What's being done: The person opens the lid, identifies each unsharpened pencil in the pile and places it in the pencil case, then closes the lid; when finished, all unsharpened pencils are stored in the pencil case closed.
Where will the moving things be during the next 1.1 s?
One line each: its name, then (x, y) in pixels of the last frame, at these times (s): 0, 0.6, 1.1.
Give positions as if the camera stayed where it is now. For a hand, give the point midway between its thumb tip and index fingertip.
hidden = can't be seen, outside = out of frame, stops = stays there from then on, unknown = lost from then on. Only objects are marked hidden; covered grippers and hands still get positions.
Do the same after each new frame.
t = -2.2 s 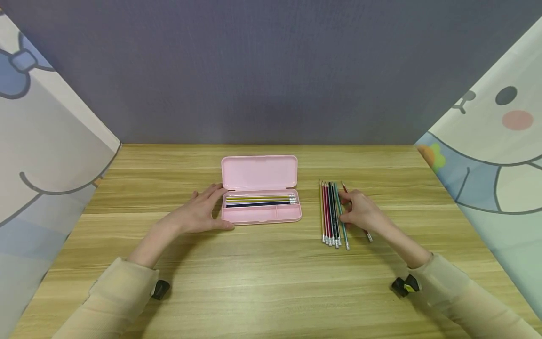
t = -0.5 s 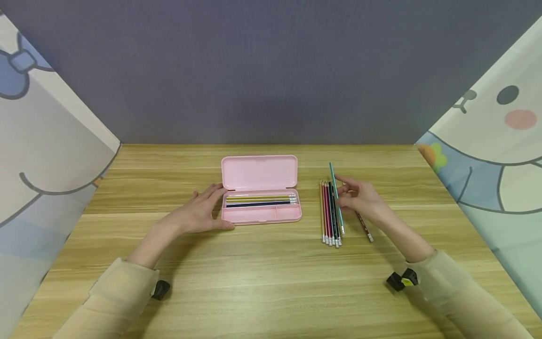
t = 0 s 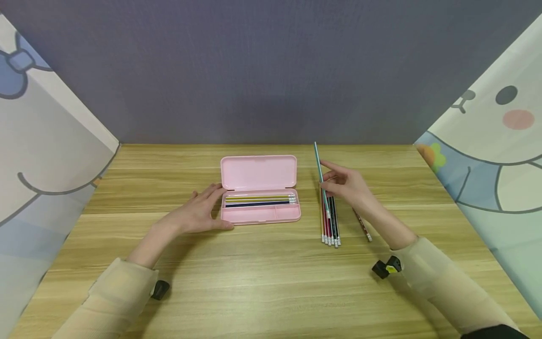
teal unsharpened pencil: (323, 180) (291, 170) (273, 172)
right hand: (322, 173) (289, 165) (272, 171)

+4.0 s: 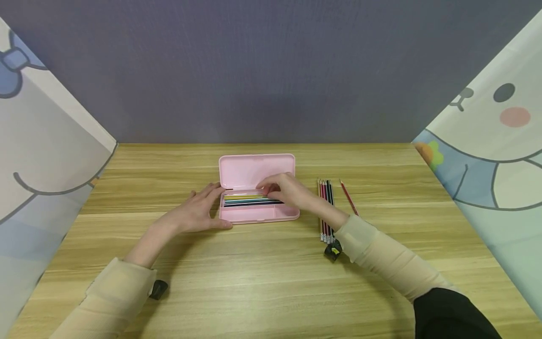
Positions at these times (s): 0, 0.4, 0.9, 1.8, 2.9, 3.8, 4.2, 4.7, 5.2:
right hand: (260, 194) (265, 191) (283, 189) (325, 191) (336, 197) stops

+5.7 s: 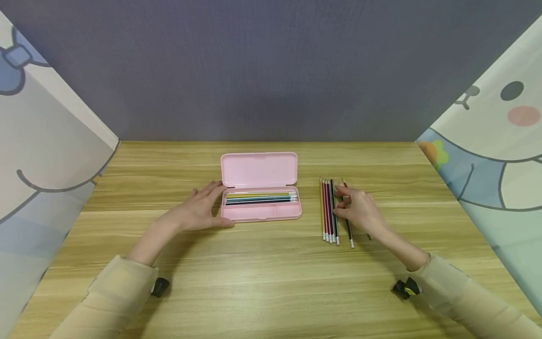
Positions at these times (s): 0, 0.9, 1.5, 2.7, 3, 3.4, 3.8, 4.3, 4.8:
black striped unsharpened pencil: (335, 212) (336, 212) (337, 211) (338, 197) (333, 188) (321, 178) (297, 169) (274, 173) (264, 179)
right hand: (338, 200) (338, 201) (339, 202) (341, 187) (334, 180) (321, 171) (295, 165) (270, 171) (260, 179)

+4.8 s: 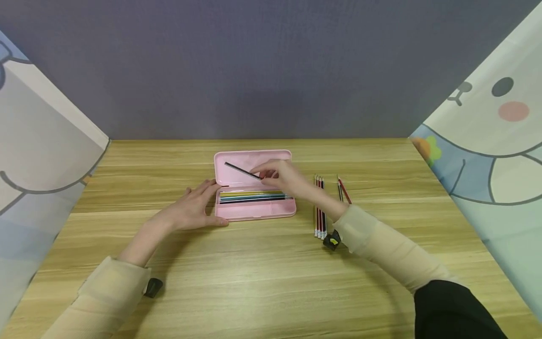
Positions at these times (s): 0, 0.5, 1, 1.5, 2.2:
black striped unsharpened pencil: (258, 177) (255, 187) (256, 192) stops
right hand: (254, 178) (249, 188) (252, 190) (255, 179) (288, 131)

